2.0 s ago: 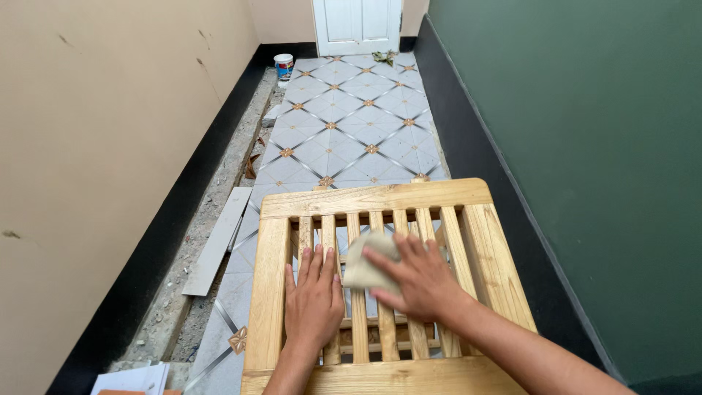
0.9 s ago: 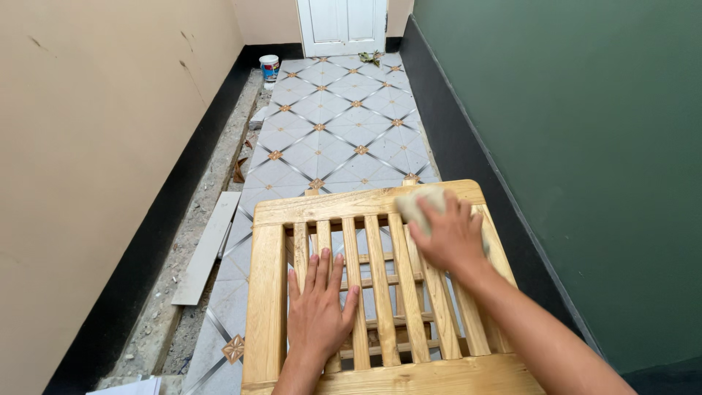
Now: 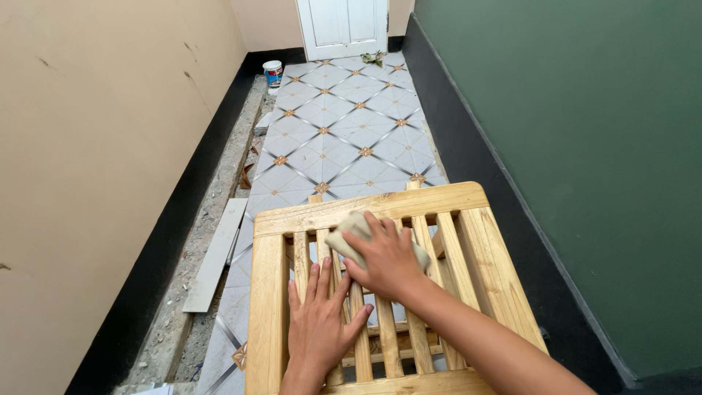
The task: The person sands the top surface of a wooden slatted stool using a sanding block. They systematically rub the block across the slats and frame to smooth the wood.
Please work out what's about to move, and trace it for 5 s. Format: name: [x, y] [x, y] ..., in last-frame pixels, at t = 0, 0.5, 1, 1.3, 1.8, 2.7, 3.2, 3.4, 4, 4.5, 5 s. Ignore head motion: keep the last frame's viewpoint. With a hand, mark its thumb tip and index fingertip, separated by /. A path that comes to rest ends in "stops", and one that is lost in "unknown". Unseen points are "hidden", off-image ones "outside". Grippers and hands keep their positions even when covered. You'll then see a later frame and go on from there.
beige folded sanding pad: [367, 239] [385, 245] [408, 274] [434, 268] [461, 304] [509, 299] [484, 283] [492, 223] [510, 303] [493, 232] [487, 241]
left hand: [369, 306]/[346, 264] [370, 305]/[342, 262] [354, 291]/[336, 259] [365, 299]/[344, 262] [356, 293]/[347, 262] [400, 305]/[381, 261] [400, 314]/[384, 272] [400, 316]/[390, 273] stops
right hand: [350, 265]/[348, 234] [366, 272]/[361, 240] [396, 301]/[386, 266] [421, 293]/[419, 258] [442, 325]/[443, 287] [489, 314]/[496, 283] [470, 306]/[470, 268] [470, 235]/[478, 210] [500, 320]/[496, 276] [479, 239]/[482, 211] [473, 235]/[473, 204]

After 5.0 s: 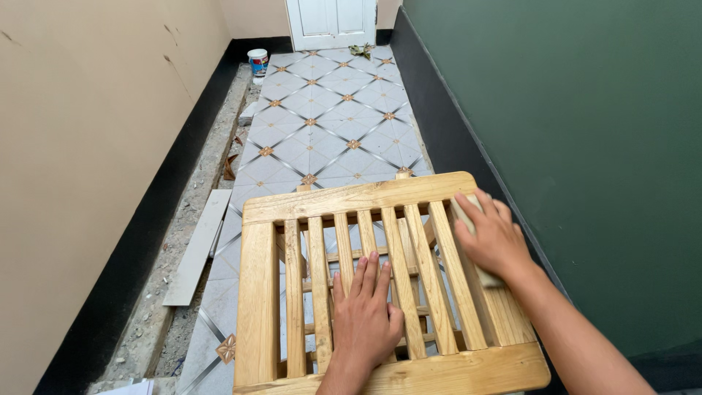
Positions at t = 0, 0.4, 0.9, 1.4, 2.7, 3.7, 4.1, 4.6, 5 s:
beige folded sanding pad: [474, 230] [516, 324] [474, 223] [510, 319] [496, 305] [484, 252] [525, 337] [485, 219] [460, 189]
right hand: [460, 224]/[460, 194] [493, 320]/[486, 283] [456, 211]/[455, 189] [496, 322]/[490, 277] [476, 305]/[482, 274] [475, 255]/[482, 222] [518, 343]/[530, 301] [475, 215]/[488, 188] [436, 192]/[444, 170]

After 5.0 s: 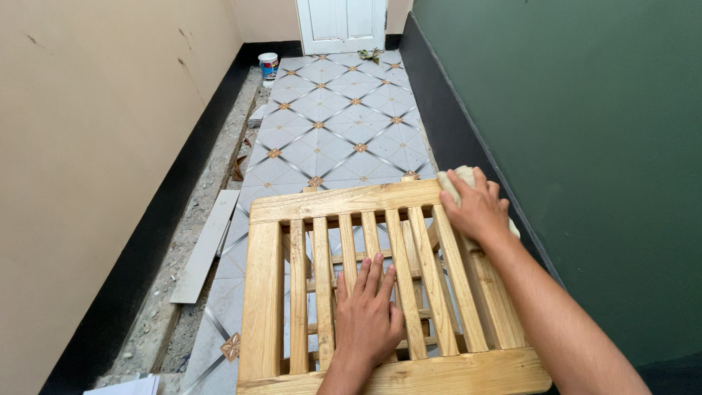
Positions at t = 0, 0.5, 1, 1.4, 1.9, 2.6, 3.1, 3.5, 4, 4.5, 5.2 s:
beige folded sanding pad: [466, 192] [480, 228] [481, 211] [517, 308] [524, 319] [468, 251] [474, 256] [501, 349] [481, 252] [429, 224] [417, 235]
right hand: [443, 195]/[451, 173] [463, 231]/[464, 205] [467, 206]/[467, 184] [503, 304]/[501, 269] [508, 324]/[507, 288] [444, 259]/[447, 232] [454, 264]/[459, 236] [479, 376]/[487, 334] [462, 263]/[465, 234] [410, 237]/[411, 208] [399, 250]/[397, 220]

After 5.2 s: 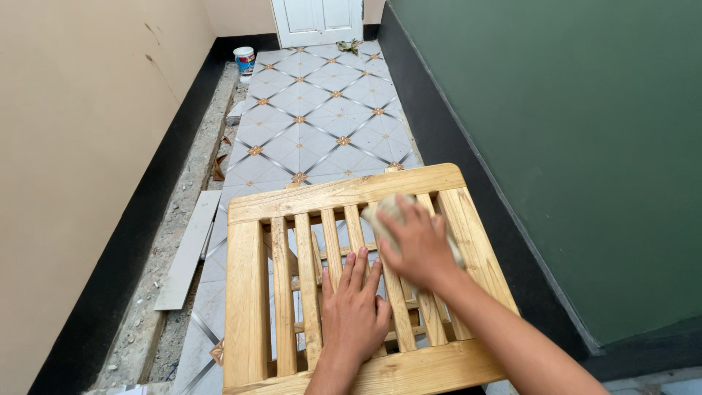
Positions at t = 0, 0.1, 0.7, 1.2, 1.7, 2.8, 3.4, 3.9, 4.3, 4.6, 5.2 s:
beige folded sanding pad: [401, 226] [405, 254] [400, 261] [396, 237] [392, 219] [414, 228] [408, 288] [406, 309] [403, 346] [451, 289] [413, 332]
left hand: [377, 298]/[373, 259] [378, 297]/[372, 259] [366, 286]/[346, 249] [364, 281]/[336, 251] [364, 279]/[332, 250] [361, 276]/[330, 248] [353, 271]/[331, 253] [350, 268]/[336, 252] [350, 269]/[356, 254] [359, 273]/[355, 257] [354, 283]/[356, 253]
right hand: [384, 242]/[382, 212] [389, 279]/[384, 243] [387, 285]/[379, 250] [381, 267]/[370, 236] [373, 237]/[371, 211] [406, 253]/[403, 219] [418, 323]/[402, 283] [421, 351]/[402, 315] [411, 379]/[391, 349] [446, 323]/[441, 283] [413, 371]/[405, 330]

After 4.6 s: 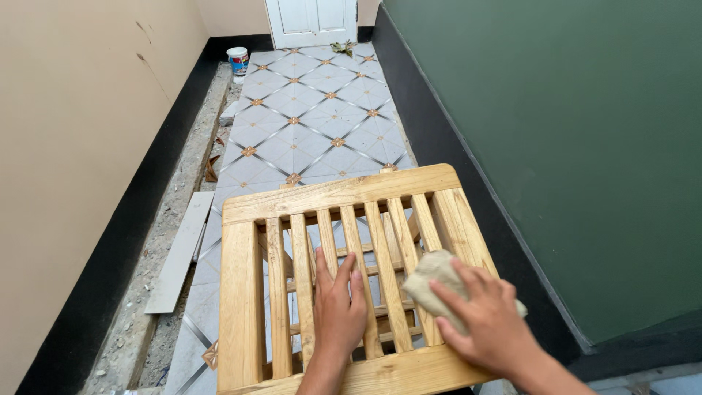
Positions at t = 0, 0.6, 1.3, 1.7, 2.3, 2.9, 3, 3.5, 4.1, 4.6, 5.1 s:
beige folded sanding pad: [448, 287] [410, 331] [408, 347] [426, 308] [416, 354] [438, 319] [451, 278] [396, 225] [414, 177] [296, 216] [312, 214]
left hand: [355, 273]/[351, 256] [350, 282]/[352, 253] [352, 285]/[352, 255] [353, 283]/[353, 253] [359, 277]/[354, 255] [354, 278]/[352, 254] [355, 277]/[352, 254] [361, 276]/[349, 254] [381, 283]/[353, 254] [397, 303]/[373, 265] [364, 248]/[330, 204]
right hand: [442, 322]/[437, 282] [410, 370]/[402, 329] [414, 381]/[397, 346] [422, 347]/[415, 306] [415, 392]/[400, 351] [444, 358]/[428, 316] [448, 308]/[443, 273] [381, 246]/[383, 219] [392, 185]/[404, 167] [299, 247]/[291, 216] [416, 208]/[427, 183]

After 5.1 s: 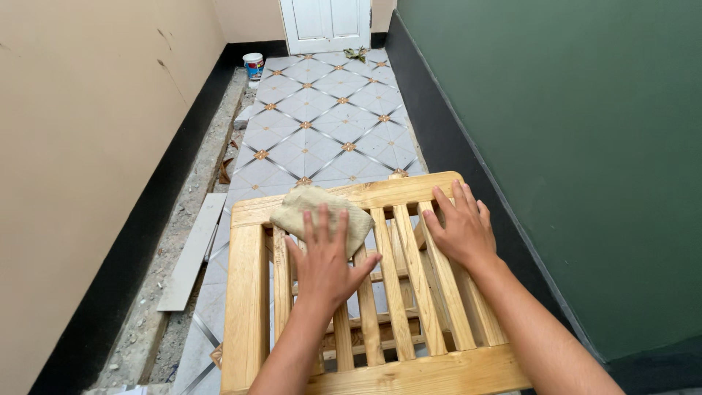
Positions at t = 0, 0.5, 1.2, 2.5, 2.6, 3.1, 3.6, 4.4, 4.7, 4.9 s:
beige folded sanding pad: [322, 218] [353, 192] [387, 243] [308, 223] [307, 216] [285, 210] [354, 218] [288, 211] [313, 214] [246, 225]
left hand: [374, 253]/[340, 209] [368, 227]/[365, 186] [350, 273]/[386, 240] [295, 246]/[327, 204] [299, 239]/[325, 199] [290, 220]/[308, 184] [361, 236]/[380, 200] [311, 230]/[303, 191] [314, 231]/[330, 198] [261, 244]/[258, 203]

